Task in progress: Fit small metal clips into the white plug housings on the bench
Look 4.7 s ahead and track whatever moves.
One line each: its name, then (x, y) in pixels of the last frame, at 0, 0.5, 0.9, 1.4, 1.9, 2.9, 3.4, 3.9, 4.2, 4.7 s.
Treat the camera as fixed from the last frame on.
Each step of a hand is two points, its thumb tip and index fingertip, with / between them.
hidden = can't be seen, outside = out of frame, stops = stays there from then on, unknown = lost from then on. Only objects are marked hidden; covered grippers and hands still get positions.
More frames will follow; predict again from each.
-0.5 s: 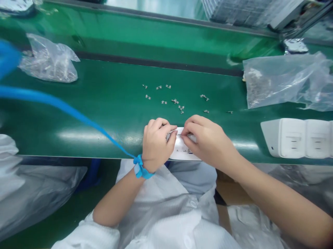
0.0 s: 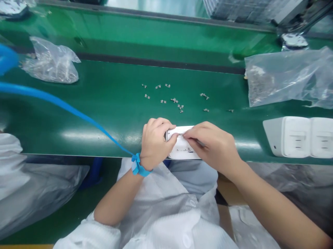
white plug housing: (182, 142) (184, 143) (189, 143) (99, 120) (92, 119) stops
white plug housing: (289, 137) (289, 137) (289, 137) (283, 136) (212, 140) (202, 148) (199, 145) (179, 137) (172, 128) (187, 146)
small metal clip: (231, 111) (231, 111) (231, 111) (231, 111) (232, 107) (197, 137) hidden hidden hidden hidden
small metal clip: (206, 110) (206, 110) (206, 110) (206, 110) (206, 110) (206, 110) (206, 110) (201, 109) (207, 114) (190, 137)
left hand: (176, 133)/(176, 131) (176, 133)/(176, 132) (170, 145)/(168, 148) (93, 131)/(80, 128) (194, 136)/(200, 128) (193, 136)/(194, 134) (192, 136)/(195, 136) (169, 145)/(164, 139) (163, 128)/(158, 115) (184, 147)/(179, 135)
right hand: (191, 137)/(185, 142) (195, 134)/(189, 135) (214, 145)/(219, 142) (255, 145)/(269, 139) (238, 108)/(233, 109) (201, 136)/(201, 135) (208, 139)/(201, 144) (206, 110)/(202, 108) (214, 117)/(205, 113) (199, 137)/(192, 139)

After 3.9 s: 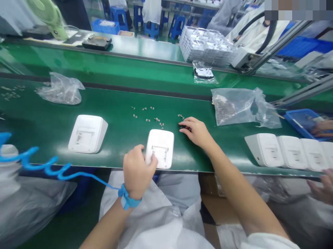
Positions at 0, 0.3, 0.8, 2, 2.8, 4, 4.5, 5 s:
white plug housing: (160, 149) (152, 142) (165, 156) (166, 156) (167, 158) (128, 144) stops
clear plastic bag of metal clips: (241, 107) (241, 107) (241, 107) (241, 107) (241, 107) (234, 106) (232, 109) (238, 108)
small metal clip: (180, 127) (182, 131) (168, 149) (169, 150) hidden hidden hidden hidden
left hand: (151, 156)/(147, 150) (145, 141)/(141, 131) (162, 157)/(158, 147) (162, 157)/(159, 147) (162, 157)/(159, 147) (124, 136)/(133, 126) stops
right hand: (182, 128)/(180, 126) (185, 133)/(179, 130) (173, 148)/(168, 150) (174, 155)/(171, 154) (175, 151)/(172, 147) (231, 109)/(229, 105) (225, 102)/(227, 102) unknown

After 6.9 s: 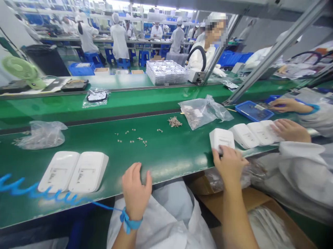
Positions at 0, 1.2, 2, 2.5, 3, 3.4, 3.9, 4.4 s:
white plug housing: (222, 140) (164, 161) (169, 160) (172, 163) (173, 162) (173, 162) (170, 160) (163, 160)
left hand: (146, 171)/(142, 164) (155, 162)/(155, 156) (167, 164)/(168, 152) (179, 177)/(173, 161) (171, 178)/(173, 161) (172, 178)/(174, 160) (173, 174)/(168, 160) (174, 171)/(171, 161)
right hand: (213, 148)/(217, 146) (156, 142)/(150, 142) (183, 164)/(182, 163) (184, 167)/(181, 165) (183, 167)/(179, 165) (183, 168)/(180, 165) (179, 165)/(178, 164) (163, 131)/(163, 131)

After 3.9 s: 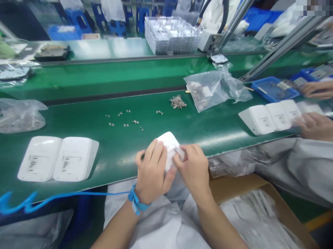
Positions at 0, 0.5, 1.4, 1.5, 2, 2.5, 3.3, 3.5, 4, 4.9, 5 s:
white plug housing: (169, 149) (162, 148) (165, 141) (166, 141) (167, 143) (164, 147) (164, 146) (164, 146) (147, 153) (109, 152) (109, 152)
white plug housing: (258, 119) (258, 119) (258, 119) (258, 119) (258, 119) (258, 119) (258, 119) (258, 119) (258, 119) (177, 149) (178, 149)
left hand: (172, 165)/(167, 148) (174, 161)/(170, 148) (174, 154)/(175, 141) (175, 154)/(175, 141) (152, 137)/(155, 132) (154, 138)/(158, 137) (157, 139)/(157, 141) (157, 140)/(157, 141) (131, 157)/(131, 156) (164, 153)/(163, 145) (163, 152)/(162, 146)
right hand: (180, 154)/(178, 152) (163, 113)/(162, 114) (182, 102)/(180, 103) (182, 100)/(180, 100) (164, 127)/(162, 129) (161, 138)/(162, 141) (165, 142)/(162, 143) (166, 141)/(163, 144) (214, 127)/(219, 120) (156, 113)/(157, 114) (156, 113)/(156, 114)

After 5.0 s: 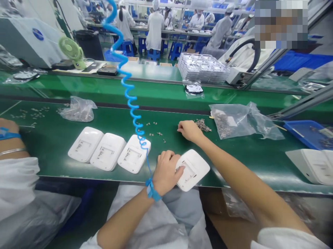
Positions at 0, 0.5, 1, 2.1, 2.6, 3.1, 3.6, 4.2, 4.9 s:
white plug housing: (192, 169) (192, 167) (191, 170) (182, 164) (182, 165) (184, 164) (184, 164) (194, 162) (187, 168)
left hand: (182, 166)/(181, 160) (181, 162)/(183, 156) (182, 167)/(180, 165) (197, 176)/(191, 160) (196, 179)/(192, 164) (196, 181)/(194, 167) (192, 181)/(193, 167) (212, 181)/(210, 164) (178, 156)/(182, 154)
right hand: (179, 128)/(180, 130) (197, 148)/(194, 144) (167, 136)/(165, 137) (202, 164)/(198, 162) (199, 167)/(193, 166) (200, 169)/(196, 167) (199, 166)/(195, 160) (207, 116)/(203, 117) (187, 157)/(187, 159)

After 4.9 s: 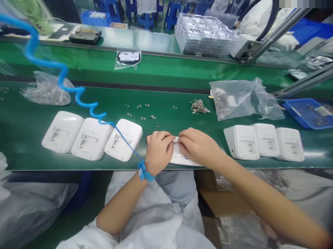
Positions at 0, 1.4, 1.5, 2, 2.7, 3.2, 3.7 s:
white plug housing: (181, 152) (183, 150) (183, 150) (186, 150) (140, 150) (134, 145) (134, 145)
white plug housing: (242, 142) (242, 142) (242, 142) (242, 142) (229, 143) (203, 144) (207, 139)
left hand: (172, 141)/(176, 140) (177, 141)/(175, 140) (177, 141)/(175, 141) (176, 143)/(174, 146) (130, 154)/(121, 146) (188, 158)/(190, 154) (202, 142)/(205, 130)
right hand: (182, 142)/(182, 144) (186, 143)/(184, 146) (185, 143)/(184, 146) (192, 142)/(187, 140) (217, 155)/(226, 147) (173, 109)/(172, 108) (223, 144)/(223, 144)

